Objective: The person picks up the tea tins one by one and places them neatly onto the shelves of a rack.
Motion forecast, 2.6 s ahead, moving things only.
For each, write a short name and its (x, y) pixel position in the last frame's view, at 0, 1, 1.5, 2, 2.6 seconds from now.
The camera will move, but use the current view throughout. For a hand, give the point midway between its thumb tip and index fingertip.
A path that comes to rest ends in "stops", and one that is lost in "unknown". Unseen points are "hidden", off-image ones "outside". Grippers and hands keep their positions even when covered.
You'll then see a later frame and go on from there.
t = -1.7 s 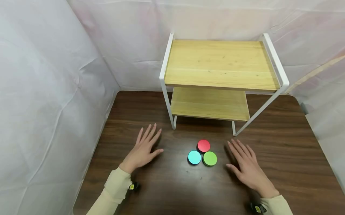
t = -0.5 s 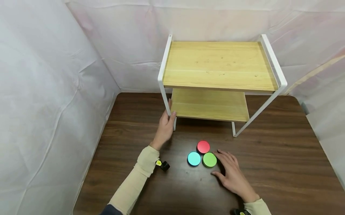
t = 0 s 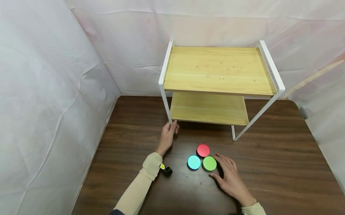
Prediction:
green round tea tin: (210, 164) (211, 163) (207, 154) (194, 139) (178, 115)
right hand: (211, 167) (213, 166) (209, 155) (195, 140) (180, 115)

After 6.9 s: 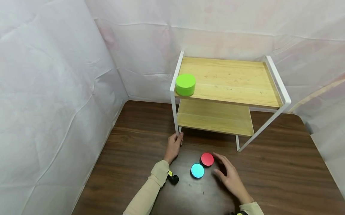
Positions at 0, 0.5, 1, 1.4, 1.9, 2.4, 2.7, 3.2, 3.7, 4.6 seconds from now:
red round tea tin: (207, 159) (207, 159) (207, 159) (207, 159) (208, 161) (209, 161) (207, 160) (206, 156) (202, 145) (204, 113)
right hand: (213, 161) (211, 163) (208, 160) (207, 161) (208, 162) (208, 161) (208, 161) (206, 156) (202, 146) (205, 113)

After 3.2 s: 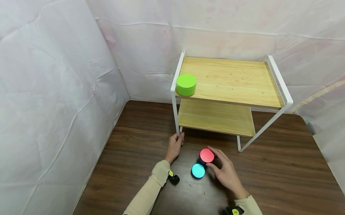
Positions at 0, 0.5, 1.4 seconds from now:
red round tea tin: (206, 156) (203, 145) (205, 113)
right hand: (207, 156) (203, 146) (206, 113)

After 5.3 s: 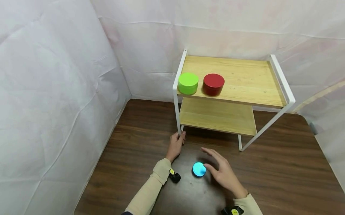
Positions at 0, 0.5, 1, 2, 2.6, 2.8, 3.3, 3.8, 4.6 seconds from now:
blue round tea tin: (199, 170) (199, 170) (199, 169) (199, 169) (200, 168) (201, 166) (204, 156) (213, 139) (242, 97)
right hand: (203, 157) (200, 167) (198, 170) (199, 170) (199, 168) (200, 166) (203, 156) (213, 140) (243, 98)

